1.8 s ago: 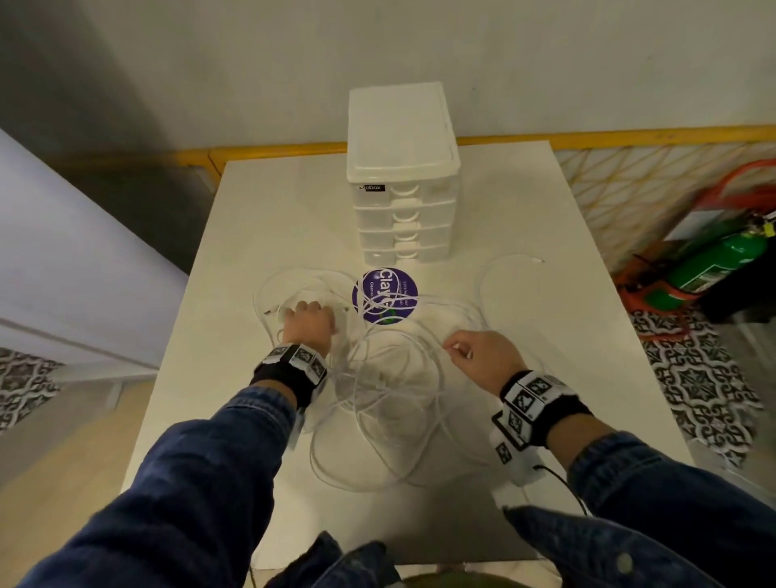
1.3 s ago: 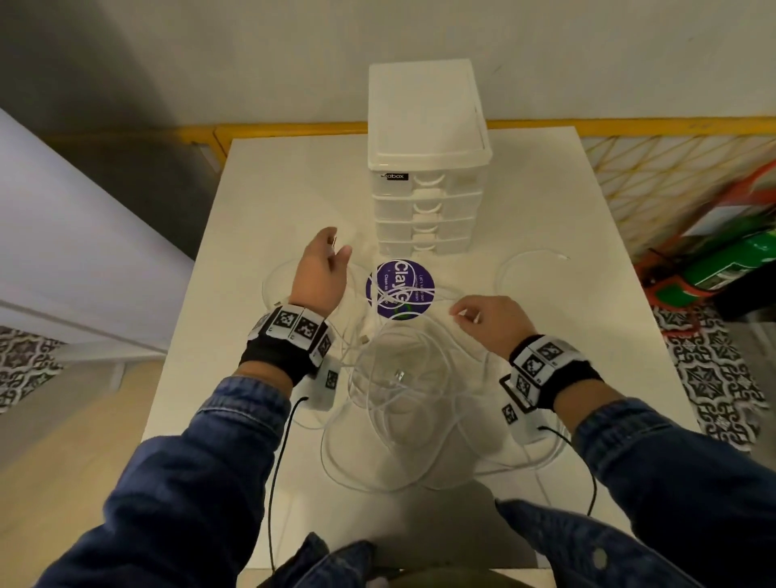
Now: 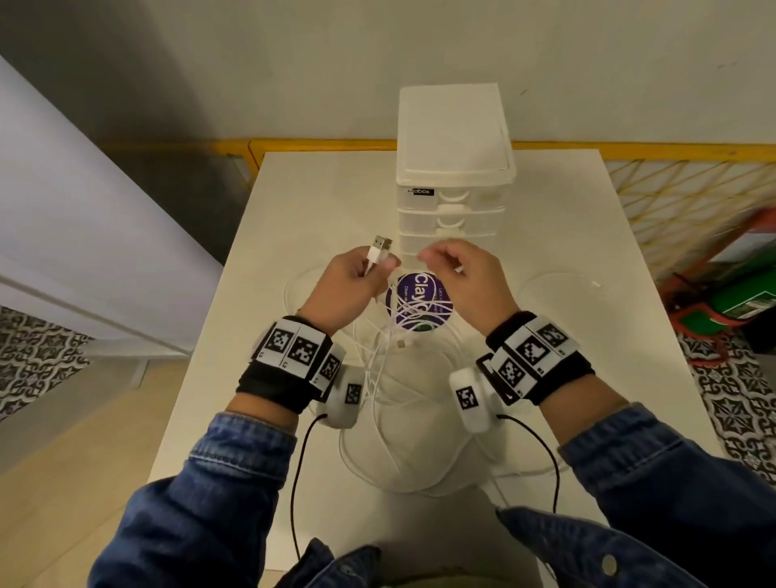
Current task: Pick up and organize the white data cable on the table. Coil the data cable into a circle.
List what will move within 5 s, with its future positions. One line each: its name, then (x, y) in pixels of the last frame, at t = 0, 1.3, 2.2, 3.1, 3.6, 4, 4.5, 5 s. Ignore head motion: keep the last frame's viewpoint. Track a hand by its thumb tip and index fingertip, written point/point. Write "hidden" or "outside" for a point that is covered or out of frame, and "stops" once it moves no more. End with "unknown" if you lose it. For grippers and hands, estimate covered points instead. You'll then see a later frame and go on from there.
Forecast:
bunch of white data cables: (403, 370) (376, 342) (330, 333) (369, 325) (472, 335) (496, 350) (476, 356) (492, 344)
left hand: (391, 257)/(396, 263) (306, 223)/(292, 252) (274, 277)/(286, 290) (324, 241)/(336, 261) (460, 180)/(471, 229) (447, 201)/(464, 264) (480, 217)/(493, 245) (514, 213)/(482, 272)
right hand: (423, 257)/(420, 260) (425, 273)/(423, 277) (347, 249)/(331, 250) (407, 234)/(393, 223) (460, 255)/(449, 226) (480, 299)/(471, 318) (469, 272)/(473, 303) (482, 266)/(494, 272)

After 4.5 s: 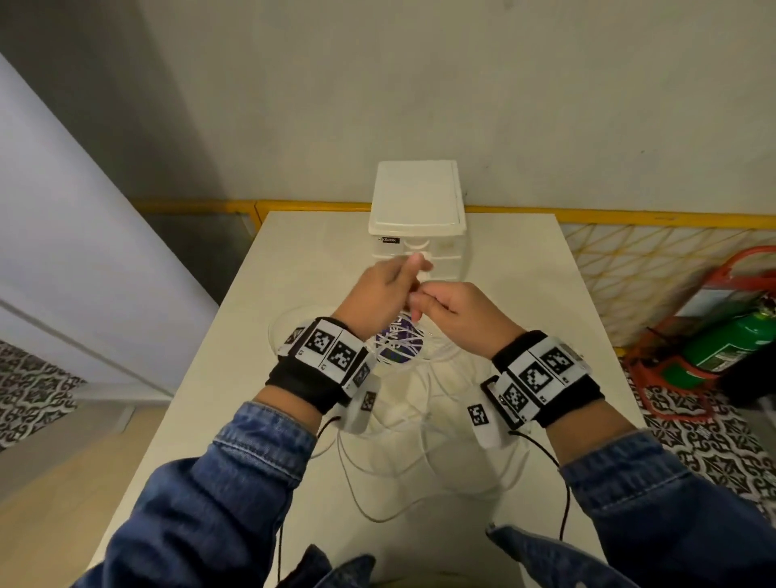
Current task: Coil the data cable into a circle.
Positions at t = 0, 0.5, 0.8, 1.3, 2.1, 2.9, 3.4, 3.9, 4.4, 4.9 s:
bunch of white data cables: (410, 358) (417, 344) (414, 321) (427, 295) (391, 326) (387, 279) (414, 289) (382, 279) (383, 312) (415, 301)
left hand: (417, 252)/(432, 276) (436, 247)/(410, 289) (352, 181)/(348, 223) (397, 226)/(402, 263) (362, 258)/(363, 266) (324, 173)/(344, 201) (368, 202)/(378, 239) (358, 189)/(380, 219) (376, 249)/(369, 275) (420, 273)/(392, 301)
right hand: (412, 296)/(416, 321) (419, 290)/(431, 295) (423, 290)/(440, 314) (460, 207)/(444, 199) (402, 334)/(404, 337) (430, 359)/(427, 359) (467, 266)/(464, 271) (378, 313)/(373, 326) (396, 314)/(387, 314) (437, 304)/(440, 307)

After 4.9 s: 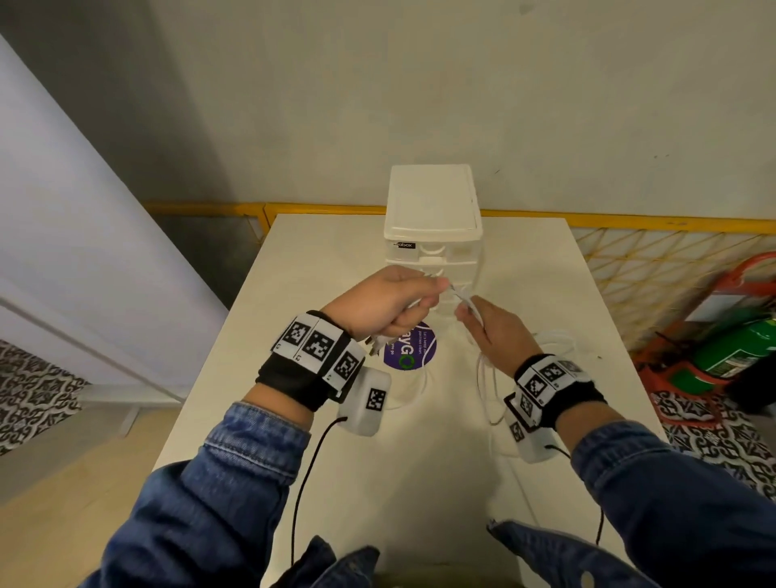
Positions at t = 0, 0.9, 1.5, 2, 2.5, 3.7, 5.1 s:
bunch of white data cables: (436, 309) (425, 335) (393, 276) (383, 316) (428, 320) (416, 309) (425, 342)
left hand: (445, 281)/(419, 311) (395, 238)/(385, 267) (321, 173)/(345, 184) (391, 243)/(389, 260) (446, 290)/(428, 320) (374, 208)/(385, 243) (422, 288)/(427, 310)
right hand: (457, 311)/(458, 313) (426, 291)/(459, 223) (414, 333)/(407, 335) (394, 351)/(393, 350) (447, 273)/(439, 283) (440, 338)/(468, 284) (403, 326)/(425, 305)

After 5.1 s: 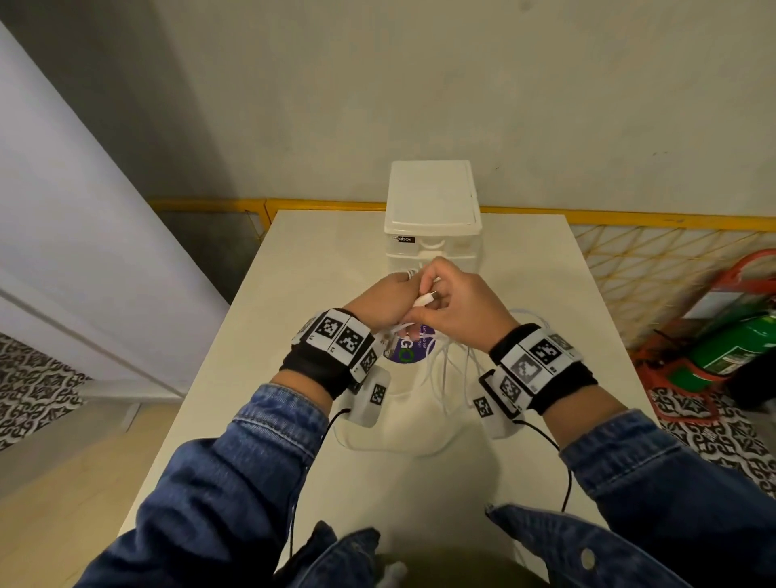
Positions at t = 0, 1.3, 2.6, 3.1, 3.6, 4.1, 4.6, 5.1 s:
bunch of white data cables: (424, 333) (406, 296) (393, 303) (404, 307) (393, 308) (385, 284) (421, 300) (366, 251)
left hand: (422, 280)/(427, 302) (350, 229)/(348, 253) (397, 263)/(405, 283) (343, 294)/(350, 307) (325, 282)/(333, 290) (367, 246)/(374, 264) (438, 310)/(411, 331) (300, 187)/(332, 218)
right hand: (402, 317)/(425, 297) (491, 309)/(484, 304) (446, 307)/(441, 276) (496, 278)/(490, 280) (525, 311)/(540, 287) (416, 308)/(410, 320) (470, 227)/(462, 230) (418, 336)/(409, 337)

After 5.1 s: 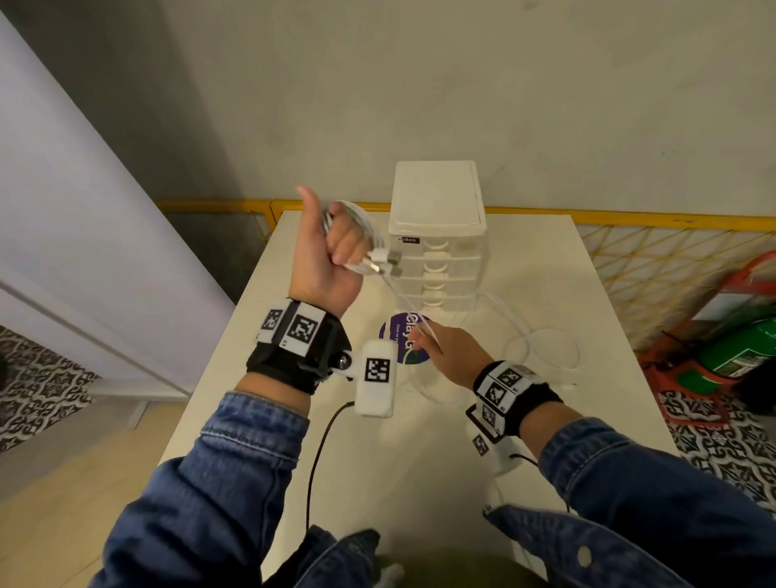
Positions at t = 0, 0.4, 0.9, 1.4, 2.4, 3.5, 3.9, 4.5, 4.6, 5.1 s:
bunch of white data cables: (370, 252) (335, 257) (409, 316) (358, 292) (363, 285) (398, 308) (425, 333) (382, 247) (364, 240) (381, 286)
left hand: (305, 188)/(336, 218) (355, 218)/(347, 236) (410, 314)/(387, 313) (312, 248)/(307, 274) (322, 248)/(322, 289) (421, 308)/(389, 329) (435, 360)/(413, 368) (344, 178)/(385, 208) (345, 185)/(359, 210) (408, 269)/(396, 311)
right hand: (422, 337)/(413, 338) (407, 331)/(394, 329) (453, 311)/(451, 307) (528, 316)/(525, 327) (501, 305)/(496, 310) (447, 323)/(443, 312) (497, 292)/(489, 290) (412, 333)/(410, 338) (412, 338)/(411, 346) (438, 291)/(432, 297)

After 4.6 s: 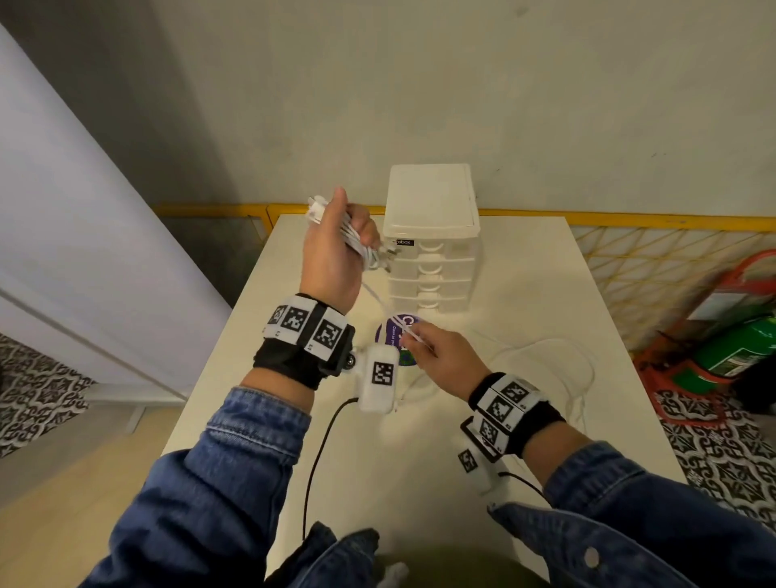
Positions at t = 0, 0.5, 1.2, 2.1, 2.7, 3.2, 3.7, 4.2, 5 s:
bunch of white data cables: (358, 242) (375, 288) (411, 309) (345, 282) (399, 279) (328, 256) (417, 333) (405, 289) (353, 277)
left hand: (338, 189)/(352, 213) (401, 270)/(390, 312) (435, 283)/(448, 313) (370, 263)/(371, 289) (395, 238)/(420, 257) (352, 231)/(358, 246) (451, 329)/(438, 358) (395, 234)/(427, 271) (412, 293)/(376, 295)
right hand: (407, 339)/(406, 347) (430, 292)/(426, 298) (428, 291)/(415, 282) (388, 312)/(374, 307) (434, 317)/(431, 326) (403, 353)/(383, 349) (436, 298)/(429, 294) (414, 324)/(407, 310) (394, 344)/(397, 352)

